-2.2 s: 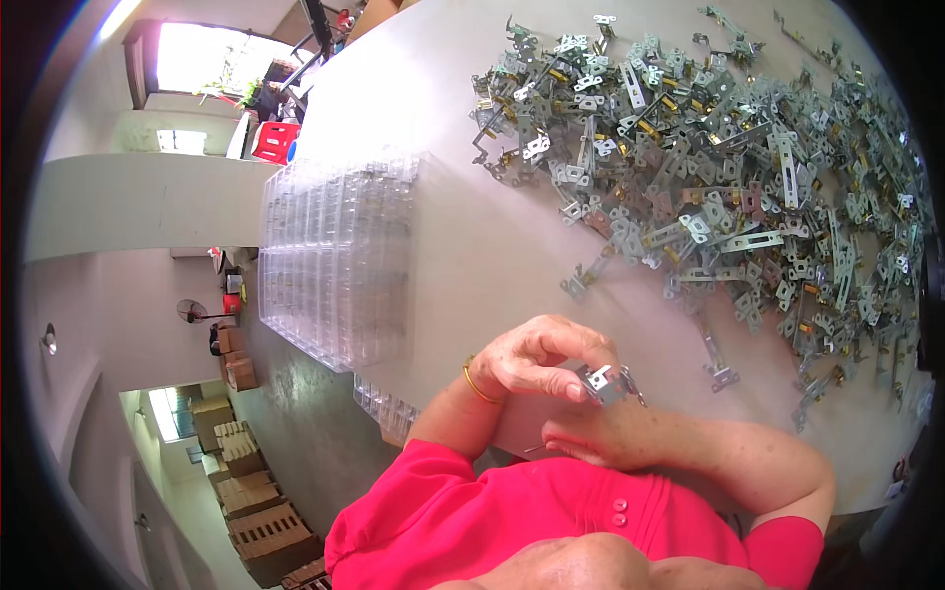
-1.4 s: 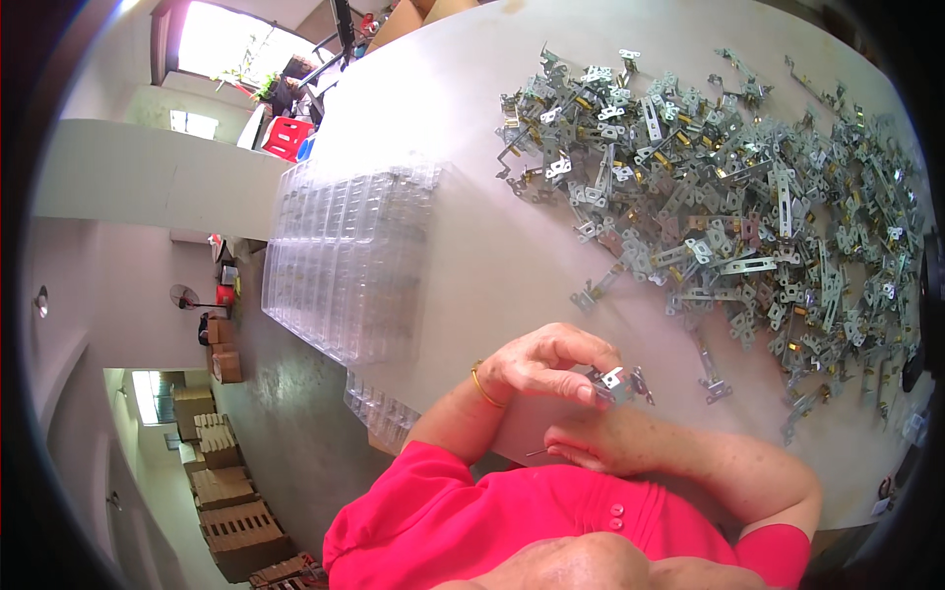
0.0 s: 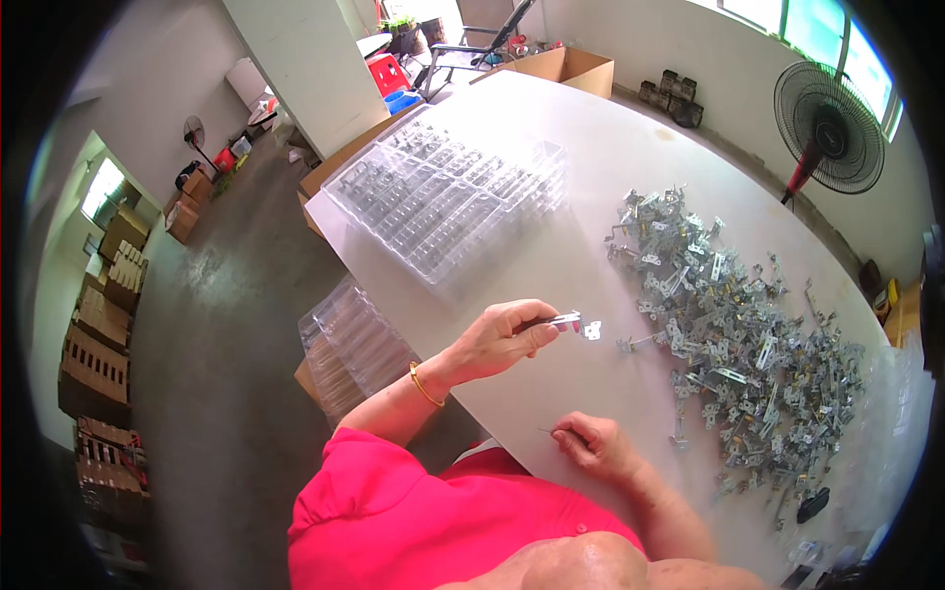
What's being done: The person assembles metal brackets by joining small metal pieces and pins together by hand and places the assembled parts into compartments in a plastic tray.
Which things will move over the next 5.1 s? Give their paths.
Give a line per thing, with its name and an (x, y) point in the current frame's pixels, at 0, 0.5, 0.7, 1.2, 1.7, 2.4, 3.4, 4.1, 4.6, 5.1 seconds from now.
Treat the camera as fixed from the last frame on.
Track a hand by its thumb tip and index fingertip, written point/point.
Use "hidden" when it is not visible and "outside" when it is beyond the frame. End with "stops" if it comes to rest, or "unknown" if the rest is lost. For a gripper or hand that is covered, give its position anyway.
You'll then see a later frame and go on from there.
silver metal bracket with brass pins: (564, 322) (510, 249) (474, 197) (404, 119) (425, 121) (443, 135) (451, 140) hidden hidden hidden
thin metal rod tool: (548, 431) (549, 429) (549, 427) (546, 430) (505, 414) (503, 412) (501, 410) (494, 409) (489, 407) (485, 413)
left hand: (554, 330)/(561, 327) (498, 249)/(503, 267) (464, 195)/(469, 210) (399, 117)/(399, 128) (419, 119)/(414, 122) (442, 138)/(436, 138) (446, 144)/(444, 143) (438, 137)/(431, 138) (575, 270)/(582, 264) (617, 322)/(619, 320)
right hand: (557, 437)/(558, 434) (560, 434)/(559, 432) (559, 434)/(560, 431) (556, 436)/(557, 433) (513, 420)/(512, 415) (514, 419)/(513, 414) (513, 418)/(513, 414) (508, 417)/(507, 411) (500, 417)/(502, 413) (498, 421)/(501, 415)

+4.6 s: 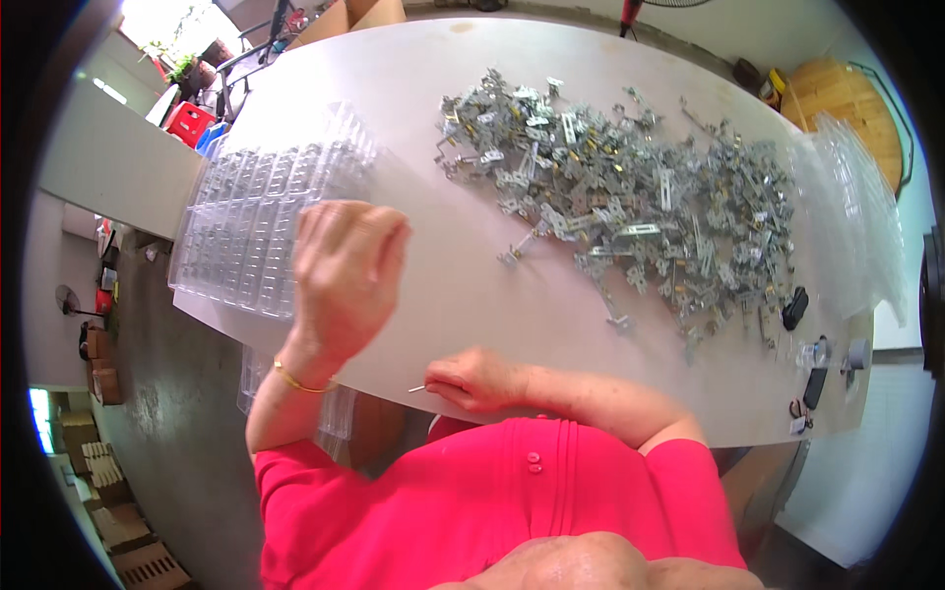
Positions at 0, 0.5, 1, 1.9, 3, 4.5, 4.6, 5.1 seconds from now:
silver metal bracket with brass pins: hidden hidden hidden hidden (440, 142) (464, 137) (469, 140) (565, 199)
thin metal rod tool: (418, 388) (417, 396) (415, 396) hidden (419, 396) (423, 395) (424, 396) (616, 206)
left hand: (397, 228)/(398, 219) (486, 240)/(485, 238) (529, 241)/(527, 224) (536, 216)/(537, 195) (429, 138)/(424, 143) (445, 132)/(448, 130) (451, 138)/(456, 135) (516, 200)/(524, 196)
right hand: (433, 391)/(434, 386) (433, 396)/(434, 388) (429, 398)/(432, 392) (428, 399)/(432, 392) (436, 394)/(440, 391) (439, 394)/(441, 389) (440, 394)/(441, 389) (611, 228)/(613, 221)

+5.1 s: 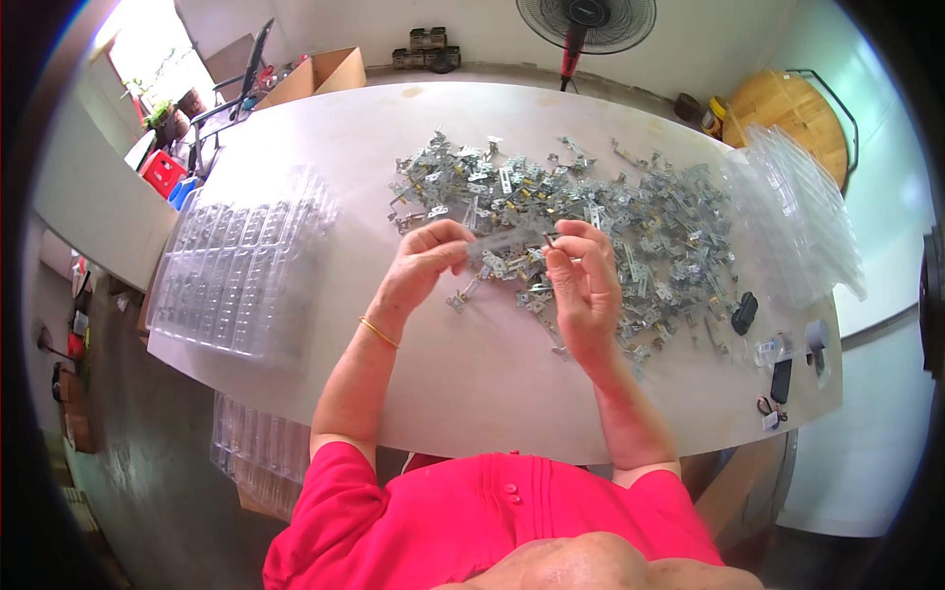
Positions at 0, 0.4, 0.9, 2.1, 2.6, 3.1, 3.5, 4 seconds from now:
silver metal bracket with brass pins: (506, 240) (521, 278) (524, 298) (489, 310) stops
thin metal rod tool: (549, 240) (560, 272) (541, 285) (514, 307) stops
left hand: (465, 245)/(472, 242) (492, 279)/(498, 277) (523, 311)/(522, 281) (488, 287)/(502, 302) (487, 288)/(492, 300) (485, 289)/(493, 305) stops
right hand: (547, 260)/(547, 254) (562, 285)/(557, 279) (547, 298)/(541, 295) (522, 320)/(525, 317) stops

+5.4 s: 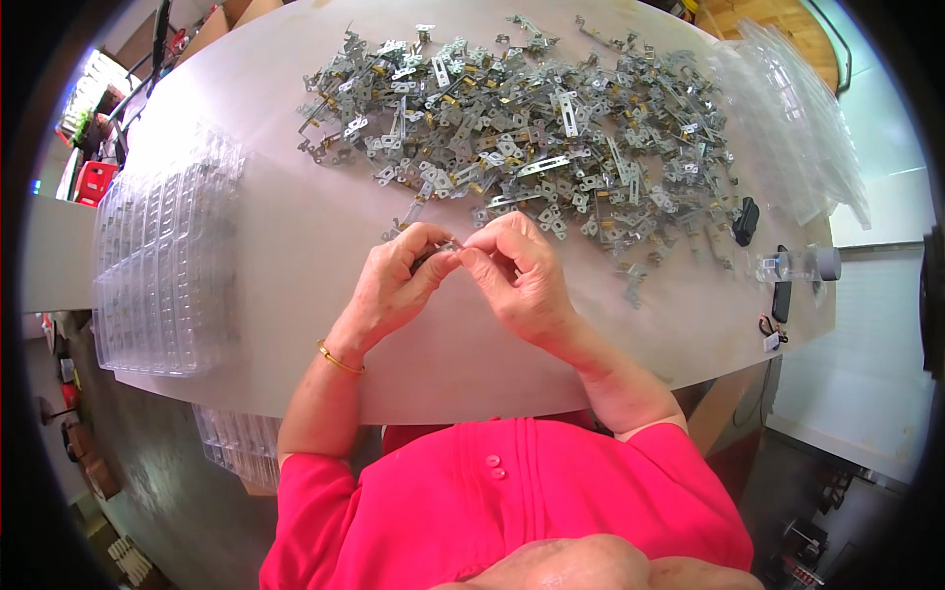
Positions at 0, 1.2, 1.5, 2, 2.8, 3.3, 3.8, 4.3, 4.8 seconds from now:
silver metal bracket with brass pins: (437, 249) (445, 249) (449, 251) (455, 283) (430, 260) (414, 236) (428, 254) (428, 236) (443, 252)
thin metal rod tool: (458, 246) (464, 235) (457, 233) (459, 235) (482, 237) (478, 225) (459, 241) (461, 241) (454, 249)
left hand: (455, 255)/(447, 246) (440, 237)/(449, 244) (442, 249)/(442, 248) (456, 279)/(441, 264) (412, 224)/(442, 239) (407, 234)/(435, 225) (436, 236)/(447, 251) (438, 239)/(443, 248) (454, 259)/(442, 260)
right hand: (466, 258)/(470, 250) (470, 249)/(473, 243) (467, 252)/(453, 239) (467, 253)/(466, 249) (482, 255)/(480, 245) (488, 236)/(482, 232) (469, 256)/(473, 254) (468, 255)/(475, 235) (466, 257)/(467, 245)

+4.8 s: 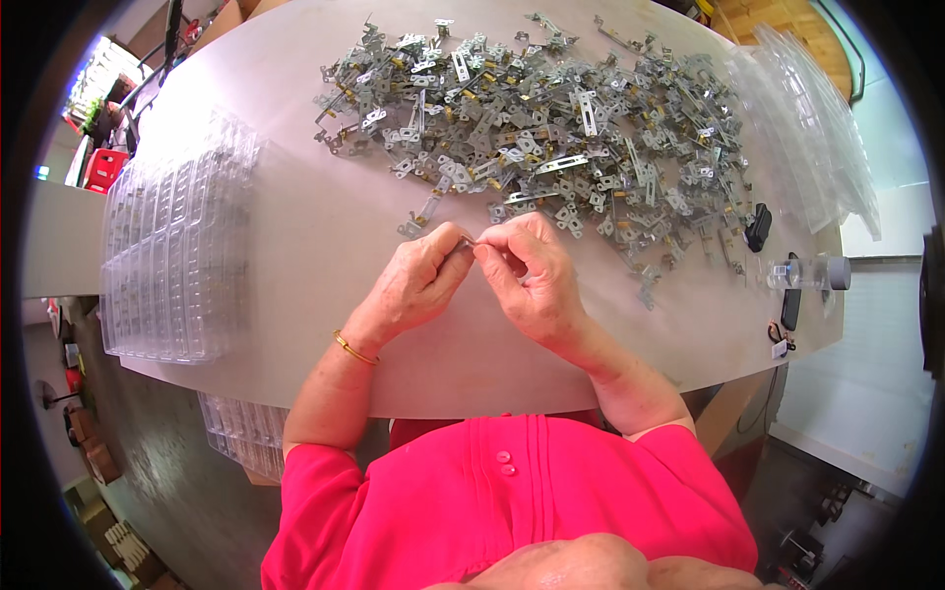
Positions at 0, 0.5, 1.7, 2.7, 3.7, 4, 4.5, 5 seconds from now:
silver metal bracket with brass pins: (459, 246) (444, 230) (463, 247) (477, 242) (463, 230) (465, 227) (477, 235) (468, 226)
thin metal rod tool: (471, 243) (486, 225) (470, 232) (491, 230) (505, 218) (479, 236) (478, 242) (475, 246)
left hand: (470, 254)/(458, 254) (441, 225)/(450, 243) (455, 251)/(460, 257) (463, 253)/(465, 241) (462, 257)/(477, 213) (467, 259)/(465, 199) (472, 273)/(474, 215) (467, 263)/(468, 208)
right hand: (482, 252)/(484, 240) (493, 239)/(494, 239) (487, 241)/(476, 238) (495, 241)/(490, 234) (513, 228)/(512, 218) (491, 247)/(491, 233) (490, 252)/(496, 246) (487, 256)/(495, 253)

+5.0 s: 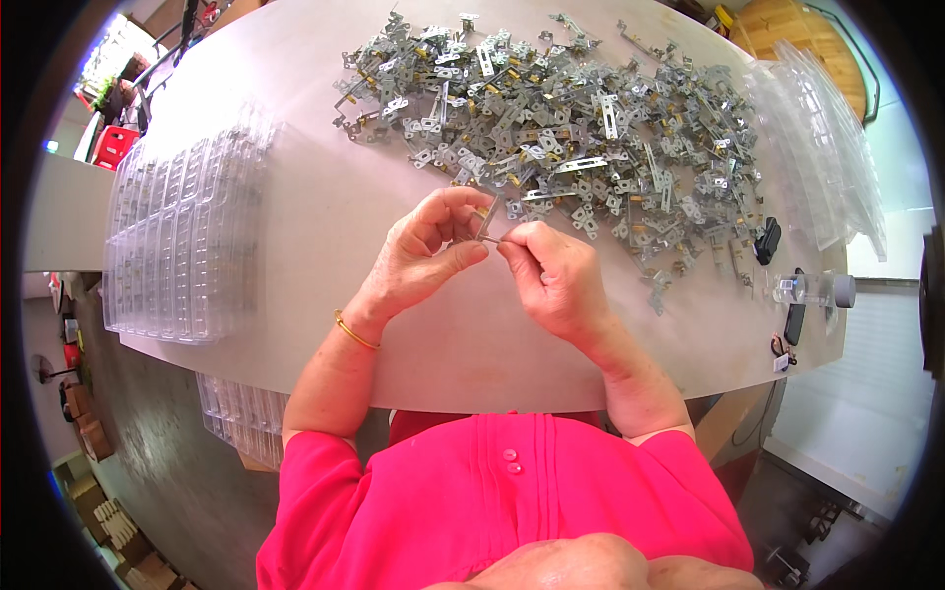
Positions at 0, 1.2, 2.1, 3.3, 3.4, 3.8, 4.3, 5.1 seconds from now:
silver metal bracket with brass pins: (486, 220) (500, 221) (483, 218) (484, 221) (486, 222) (482, 224) (481, 217) (512, 206)
thin metal rod tool: (492, 240) (545, 202) (861, 321) (880, 325) (883, 324) (864, 356) (891, 340) hidden
left hand: (482, 257)/(486, 202) (483, 243)/(478, 230) (469, 238)/(465, 232) (468, 243)/(466, 233) (469, 243)/(466, 233) (467, 243)/(463, 234) (467, 237)/(465, 232) (501, 228)/(493, 216)
right hand: (503, 251)/(511, 248) (550, 215)/(548, 207) (837, 351)/(798, 391) (821, 396)/(793, 417) (823, 401)/(799, 423) (835, 419)/(815, 438) (868, 420)/(854, 442) (808, 533)/(815, 555)

